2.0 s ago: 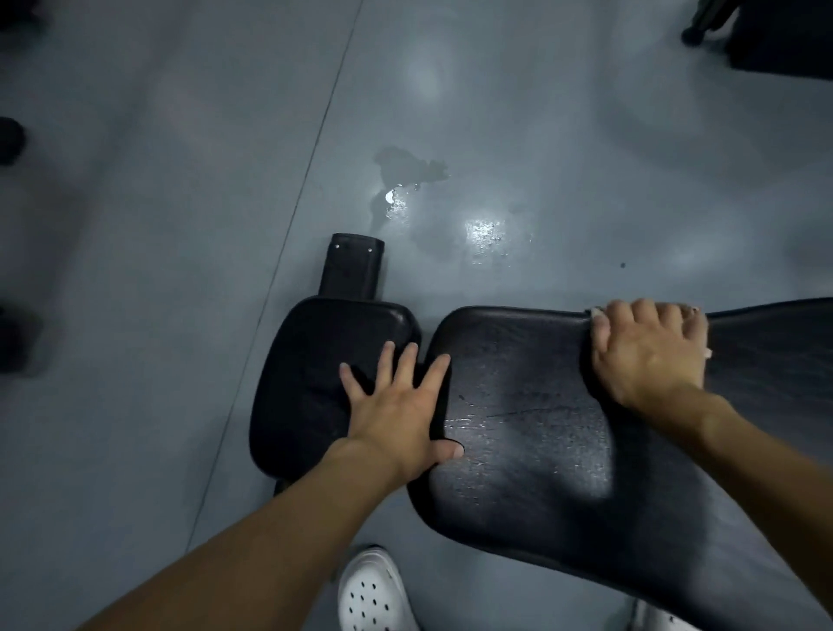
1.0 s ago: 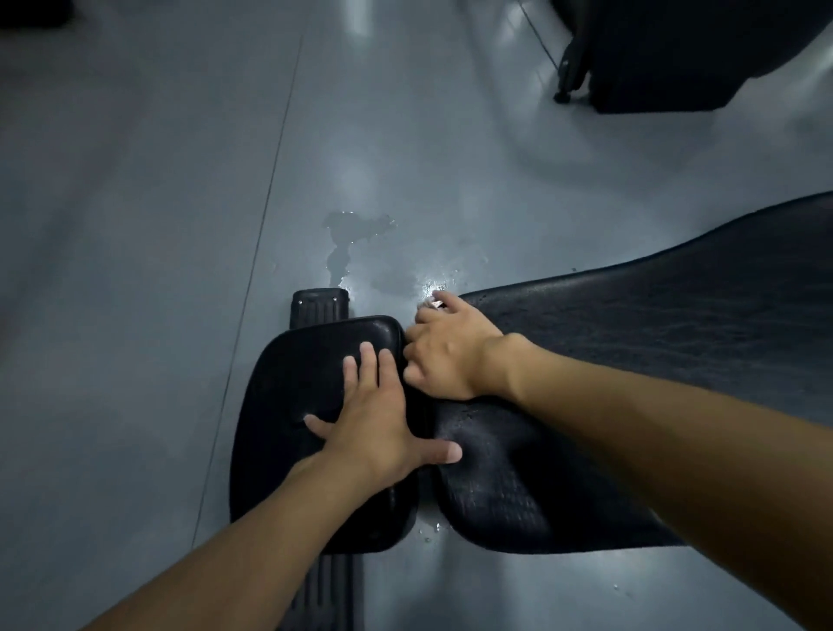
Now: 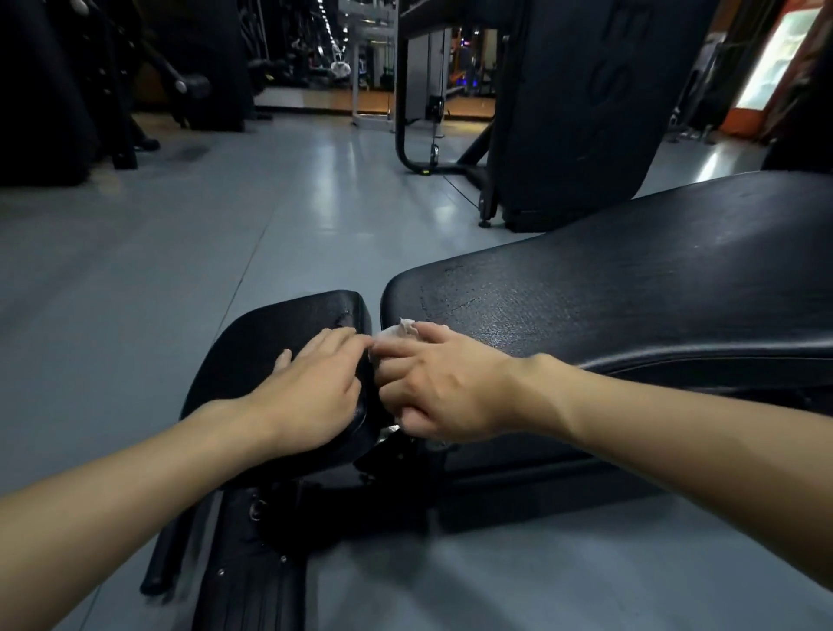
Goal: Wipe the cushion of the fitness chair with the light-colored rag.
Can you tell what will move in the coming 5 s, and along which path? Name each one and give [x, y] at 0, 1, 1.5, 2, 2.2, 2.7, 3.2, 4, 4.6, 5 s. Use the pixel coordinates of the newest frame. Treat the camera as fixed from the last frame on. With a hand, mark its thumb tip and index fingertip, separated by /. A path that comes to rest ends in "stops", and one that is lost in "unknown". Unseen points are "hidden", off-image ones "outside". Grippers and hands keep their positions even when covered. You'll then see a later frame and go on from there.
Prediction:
light-colored rag: [397, 338] [612, 337] [424, 313] [332, 353] [335, 316] [282, 392] [303, 343] [254, 407] [262, 316] [230, 418]
left hand: [348, 373]/[374, 335] [421, 356]/[455, 334] [325, 359]/[359, 340] [252, 398]/[268, 361] [247, 400]/[265, 362] [234, 401]/[265, 362] [219, 455]/[248, 363] [214, 464]/[232, 366] [214, 465]/[227, 363] [210, 480]/[200, 359]
right hand: [405, 409]/[414, 410] [588, 370]/[590, 322] [443, 290]/[435, 328] [302, 369]/[317, 329] [309, 327]/[320, 299] [251, 431]/[276, 366] [283, 356]/[293, 322] [232, 435]/[247, 375] [251, 323]/[263, 301] [208, 460]/[216, 403]

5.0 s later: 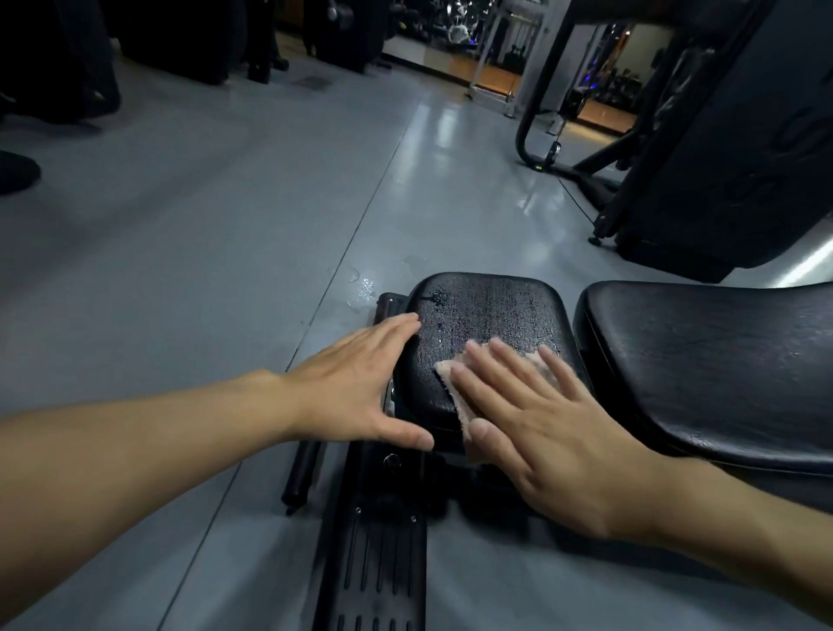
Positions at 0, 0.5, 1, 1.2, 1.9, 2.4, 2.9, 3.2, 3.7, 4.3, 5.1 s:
light-colored rag: [484, 388] [454, 389] [426, 391] [420, 318] [464, 304] [507, 315] [540, 350] [554, 388] [554, 337] [537, 290] [553, 300]
left hand: [440, 439]/[425, 310] [436, 440]/[413, 318] [428, 436]/[395, 299] [440, 442]/[398, 293] [439, 443]/[418, 316] [436, 443]/[416, 319] [433, 441]/[414, 319] [501, 395]/[469, 327] [493, 379]/[472, 329] [511, 318]/[495, 299] [562, 290]/[544, 299]
right hand: [476, 426]/[453, 364] [421, 280]/[419, 271] [430, 424]/[402, 382] [401, 316]/[391, 299] [419, 319]/[414, 291] [467, 331]/[463, 300] [538, 367]/[532, 325] [541, 421]/[558, 366] [532, 352]/[579, 324] [516, 294]/[542, 292] [585, 350]/[552, 347]

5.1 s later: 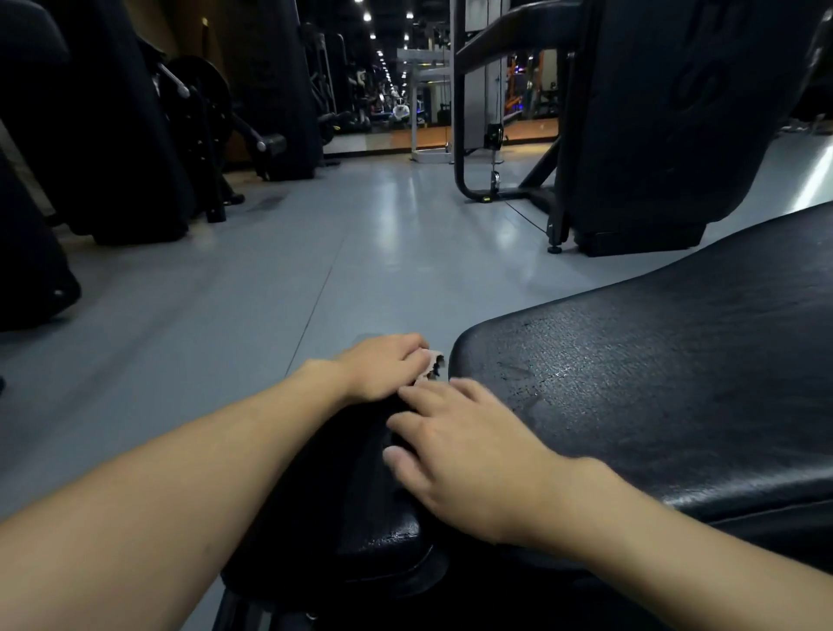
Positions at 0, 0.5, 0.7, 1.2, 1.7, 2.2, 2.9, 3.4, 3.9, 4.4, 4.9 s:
light-colored rag: [428, 364] [360, 370] [340, 384] [296, 408] [281, 418] [258, 459] [253, 567] [372, 558] [380, 519] [416, 415] [551, 361]
left hand: [426, 353]/[424, 364] [361, 358]/[357, 378] [337, 360]/[333, 384] [299, 406]/[281, 394] [296, 412]/[298, 411] [274, 464]/[289, 443] [272, 591]/[280, 505] [358, 563]/[410, 495] [390, 580]/[383, 468] [435, 423]/[445, 411] [574, 365]/[570, 361]
right hand: [390, 445]/[400, 434] [361, 487]/[363, 425] [363, 489]/[358, 425] [355, 492]/[356, 432] [350, 485]/[360, 433] [352, 471]/[357, 432] [376, 431]/[373, 426] [401, 404]/[391, 397] [482, 370]/[464, 359] [515, 373]/[485, 369] [613, 283]/[570, 263]

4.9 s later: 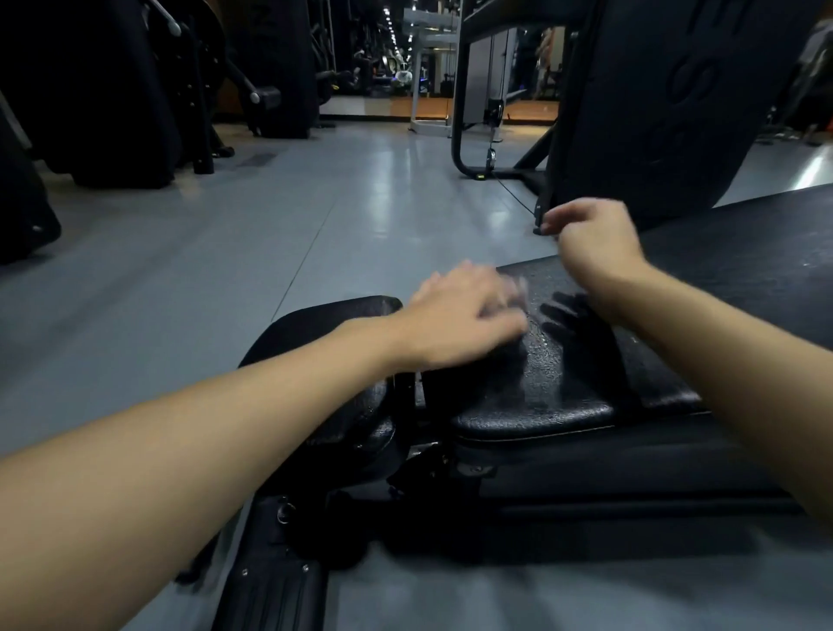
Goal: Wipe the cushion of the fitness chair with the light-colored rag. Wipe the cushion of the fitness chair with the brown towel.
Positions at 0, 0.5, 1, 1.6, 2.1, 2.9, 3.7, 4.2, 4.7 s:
light-colored rag: [501, 294] [501, 315] [650, 155] hidden hidden hidden hidden hidden hidden
left hand: [523, 303]/[523, 305] [425, 308]/[447, 299] [681, 26]/[688, 88] unknown
right hand: [567, 241]/[535, 222] [500, 300]/[502, 276] [673, 86]/[658, 119] unknown

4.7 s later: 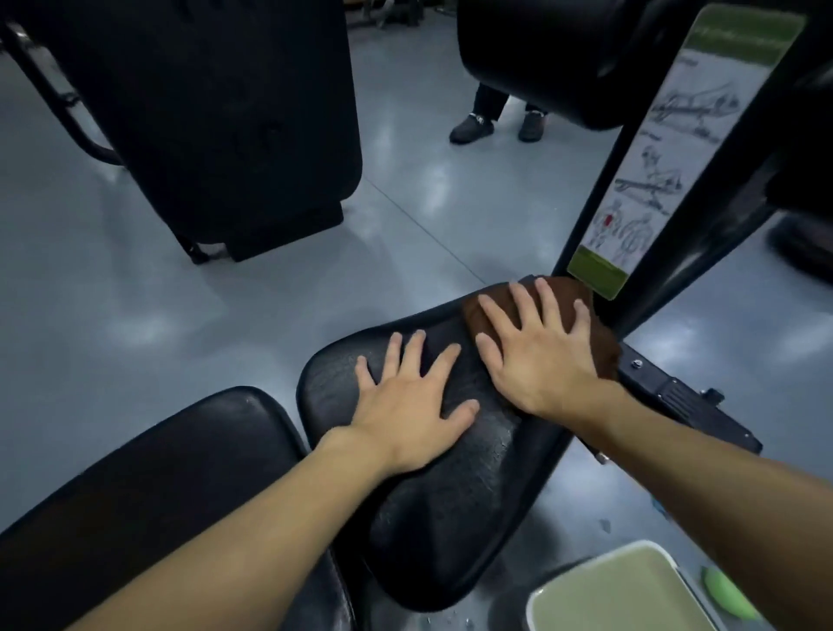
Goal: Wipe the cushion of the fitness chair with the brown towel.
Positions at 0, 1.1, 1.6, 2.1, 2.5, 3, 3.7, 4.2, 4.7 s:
brown towel: [540, 332] [483, 306] [539, 399] [496, 324] [506, 358] [509, 395] [480, 400] [458, 370] [447, 393]
left hand: [475, 399]/[458, 341] [452, 439]/[440, 361] [446, 433]/[420, 370] [417, 468]/[413, 391] [415, 465]/[409, 392] [389, 499]/[387, 419] [380, 497]/[373, 420] [363, 516]/[338, 414] [365, 515]/[328, 426]
right hand: [480, 333]/[484, 290] [453, 303]/[456, 286] [516, 447]/[498, 379] [441, 339]/[436, 310] [458, 391]/[438, 345] [455, 421]/[440, 369] [428, 440]/[409, 385] [392, 400]/[383, 358] [389, 433]/[372, 386]

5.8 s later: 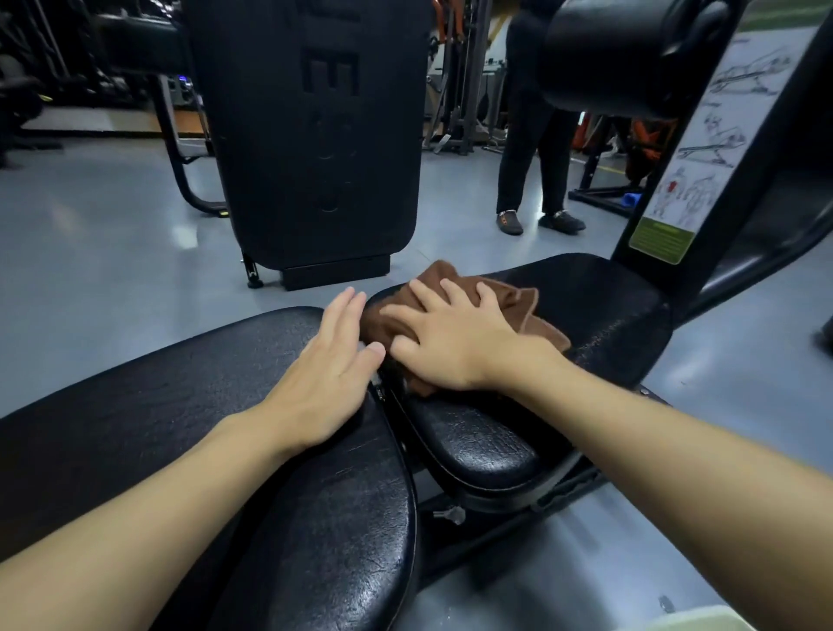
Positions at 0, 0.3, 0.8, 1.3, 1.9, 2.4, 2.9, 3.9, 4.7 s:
brown towel: [462, 323] [489, 395] [443, 306] [572, 275] [530, 320] [531, 353] [608, 309] [627, 337] [635, 313]
left hand: [375, 338]/[365, 286] [372, 332]/[377, 317] [393, 350]/[379, 328] [397, 364]/[381, 338] [387, 344]/[389, 319] [374, 351]/[391, 322] [395, 362]/[395, 326] [447, 367]/[441, 322] [461, 333]/[441, 304]
right hand: [394, 335]/[381, 306] [430, 449]/[412, 388] [388, 295]/[385, 281] [501, 265]/[508, 256] [481, 313]/[466, 289] [475, 361]/[463, 323] [583, 289]/[564, 273] [604, 330]/[618, 294] [614, 306]/[653, 270]

